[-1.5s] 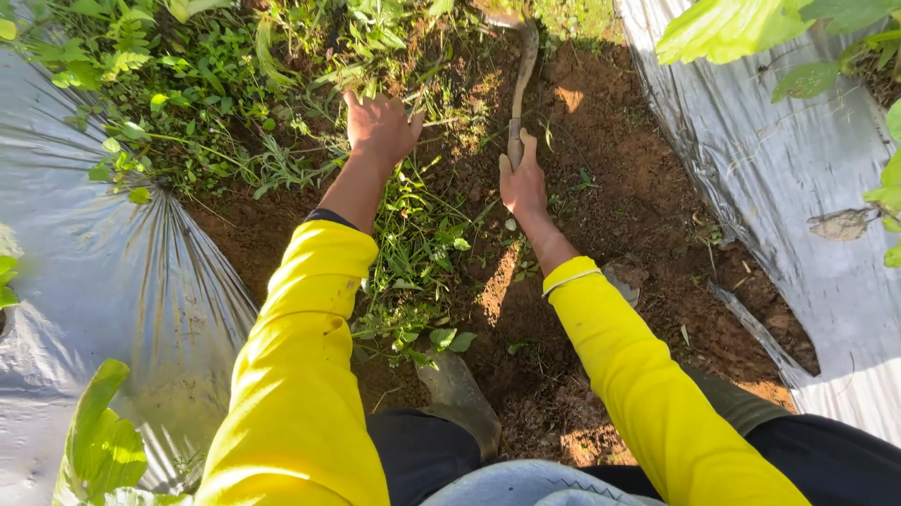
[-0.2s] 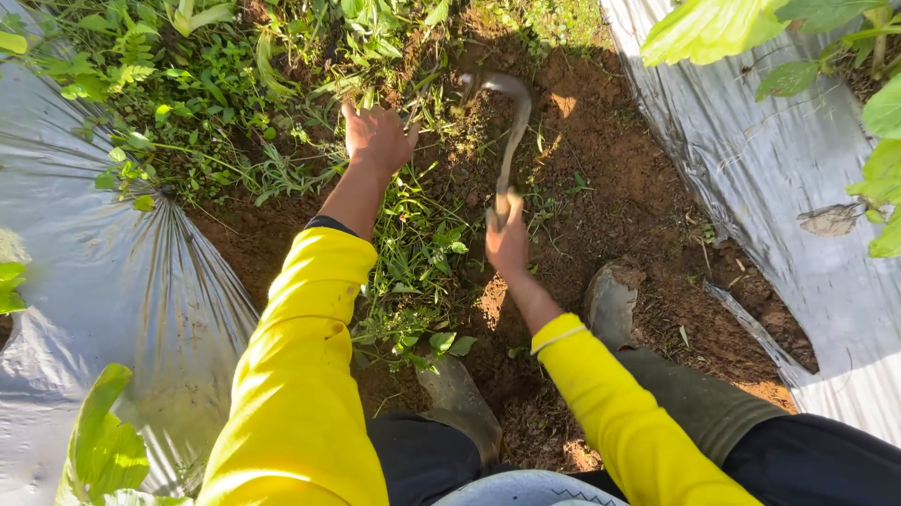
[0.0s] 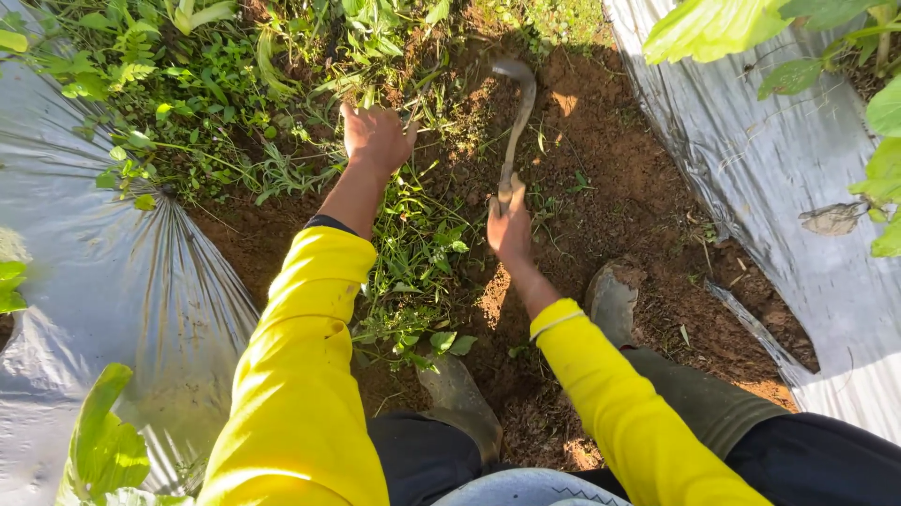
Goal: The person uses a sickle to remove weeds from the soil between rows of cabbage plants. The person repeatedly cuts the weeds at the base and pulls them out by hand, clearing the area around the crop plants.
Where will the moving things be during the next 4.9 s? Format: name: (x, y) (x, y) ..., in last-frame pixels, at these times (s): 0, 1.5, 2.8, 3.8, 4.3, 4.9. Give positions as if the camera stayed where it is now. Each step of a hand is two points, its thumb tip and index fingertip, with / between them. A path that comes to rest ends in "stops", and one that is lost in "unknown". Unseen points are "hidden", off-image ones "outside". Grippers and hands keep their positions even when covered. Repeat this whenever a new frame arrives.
curved sickle with wooden handle: (515, 136) (506, 189) (451, 150) (530, 89) (518, 92) (481, 175)
bunch of green weeds: (377, 93) (362, 97) (334, 122) (352, 206) (384, 258) (360, 281)
left hand: (418, 122)/(385, 125) (395, 117)/(366, 106) (393, 120)/(357, 132) (415, 194)/(410, 182) (460, 257)/(442, 247) (374, 223)/(364, 190)
right hand: (494, 195)/(508, 177) (481, 263)/(501, 239) (455, 212)/(463, 190) (603, 118)/(601, 108) (546, 108)/(550, 116) (547, 197)/(541, 195)

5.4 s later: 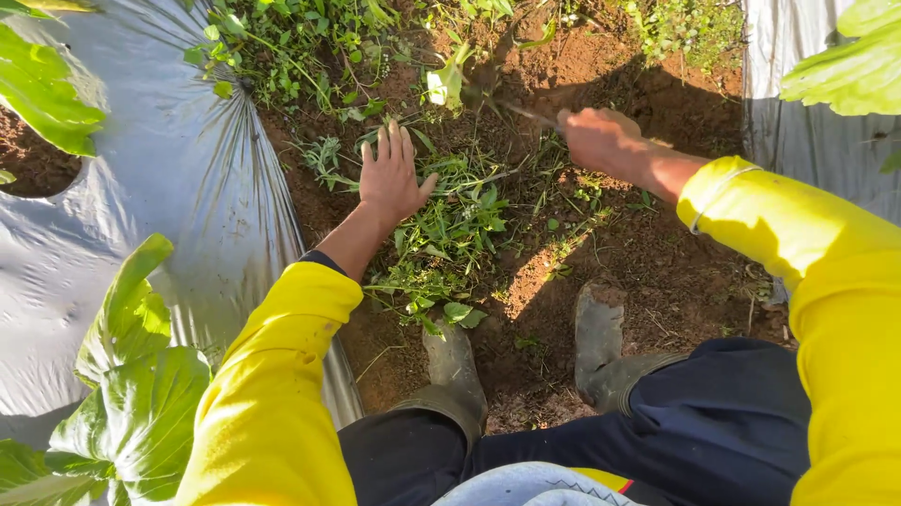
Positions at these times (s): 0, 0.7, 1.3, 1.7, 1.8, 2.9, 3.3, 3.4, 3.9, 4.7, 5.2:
curved sickle with wooden handle: (527, 114) (552, 157) (531, 176) (537, 175) (537, 176) (532, 211) (471, 96) (477, 73) (472, 106) (477, 116) (466, 113)
left hand: (433, 175)/(403, 133) (454, 153)/(435, 105) (490, 185)/(474, 109) (486, 175)/(491, 124) (485, 173)/(491, 124) (436, 119)/(427, 87) (620, 191)/(595, 185) (599, 191)/(589, 183) (523, 242)/(514, 233) (534, 287)/(542, 260) (548, 334)/(572, 277)
right hand: (579, 147)/(573, 141) (588, 187)/(611, 191) (560, 203)/(587, 205) (563, 207)/(589, 207) (563, 207)/(588, 208) (574, 212)/(567, 200) (515, 106)/(519, 103) (515, 100)/(521, 98) (488, 143)/(491, 131) (488, 171)/(495, 134) (483, 155)/(494, 118)

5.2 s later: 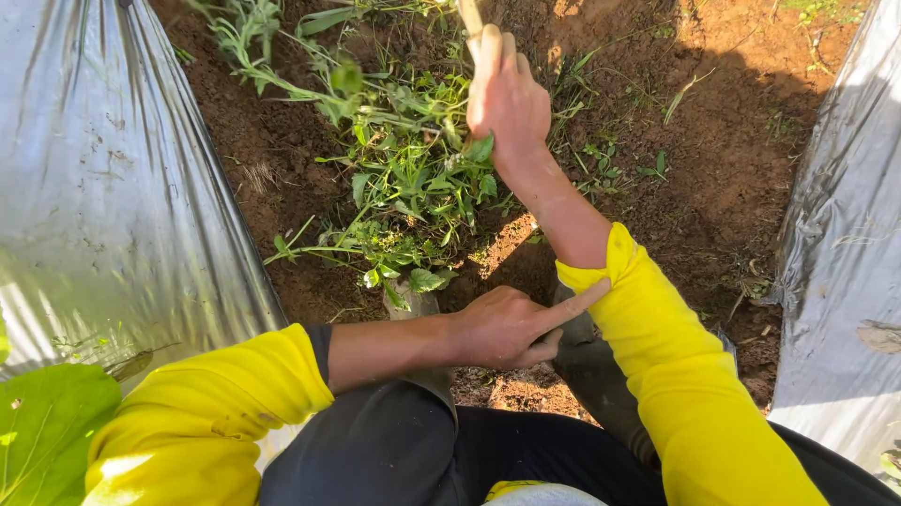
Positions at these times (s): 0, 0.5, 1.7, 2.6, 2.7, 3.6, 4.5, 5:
curved sickle with wooden handle: (470, 17) (437, 16) (330, 57) outside (318, 13) (321, 12) outside outside
left hand: (553, 340)/(600, 287) (561, 265)/(556, 259) (100, 33)/outside (76, 24)/outside (77, 24)/outside (75, 22)/outside (68, 26)/outside (63, 22)/outside
right hand: (484, 83)/(508, 31) (481, 98)/(469, 45) (321, 176)/(331, 120) (280, 92)/(320, 48) (282, 123)/(318, 75) (297, 117)/(324, 71) (283, 49)/outside (280, 88)/(306, 35)

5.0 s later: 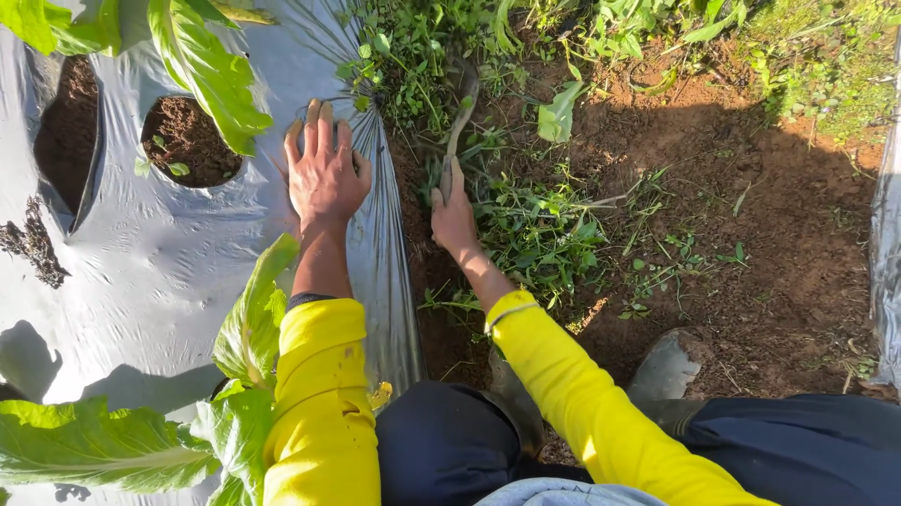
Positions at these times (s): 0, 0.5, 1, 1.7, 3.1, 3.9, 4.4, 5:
curved sickle with wooden handle: (459, 124) (460, 155) (456, 161) (456, 135) (437, 132) (443, 133) (450, 137) (441, 170)
right hand: (437, 188)/(456, 157) (437, 225)/(455, 196) (438, 225)/(452, 200) (434, 191)/(456, 157) (424, 178)/(441, 152) (426, 203)/(441, 174) (431, 200)/(447, 168) (432, 233)/(442, 203)

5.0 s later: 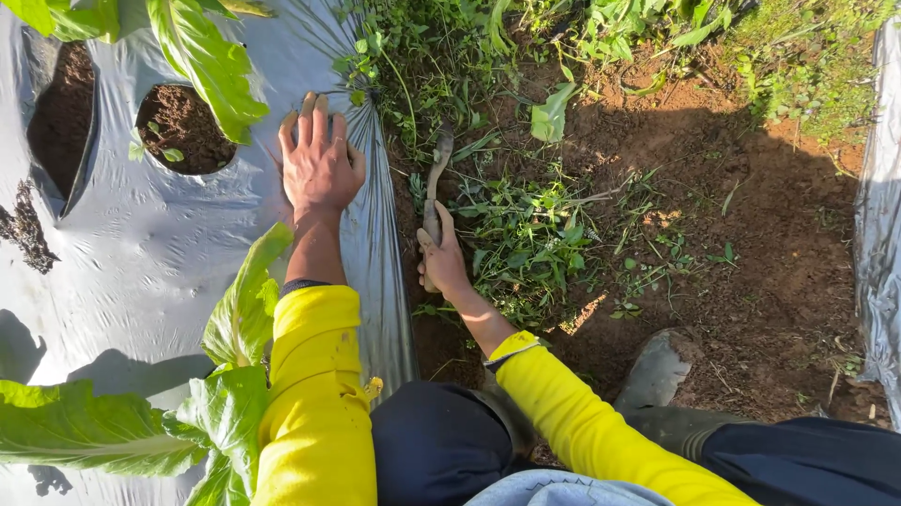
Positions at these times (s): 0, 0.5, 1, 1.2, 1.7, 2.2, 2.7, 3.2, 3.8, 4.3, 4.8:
curved sickle with wooden handle: (436, 170) (449, 171) (451, 155) (490, 162) (535, 151) (460, 123) (432, 111) (428, 137) (427, 121) (438, 158) (442, 166)
right hand: (427, 233)/(437, 204) (425, 235)/(434, 218) (428, 220)/(442, 202) (449, 228)/(471, 212) (475, 216)/(507, 197) (434, 188)/(456, 165) (432, 178)/(430, 151) (411, 204)/(429, 178) (414, 179)/(426, 155) (424, 223)/(437, 202) (427, 234)/(443, 213)

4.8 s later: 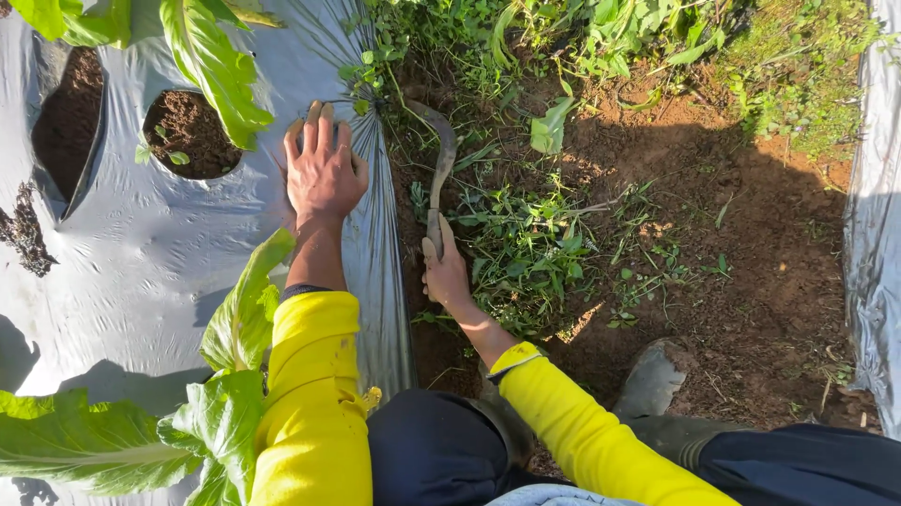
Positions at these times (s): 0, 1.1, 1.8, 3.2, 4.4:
curved sickle with wooden handle: (441, 174) (434, 166) (435, 194) (430, 179) (574, 120)
right hand: (426, 241)/(441, 220) (419, 224)/(433, 201) (427, 257)/(435, 232) (426, 243)/(431, 222) (622, 139)/(599, 119)

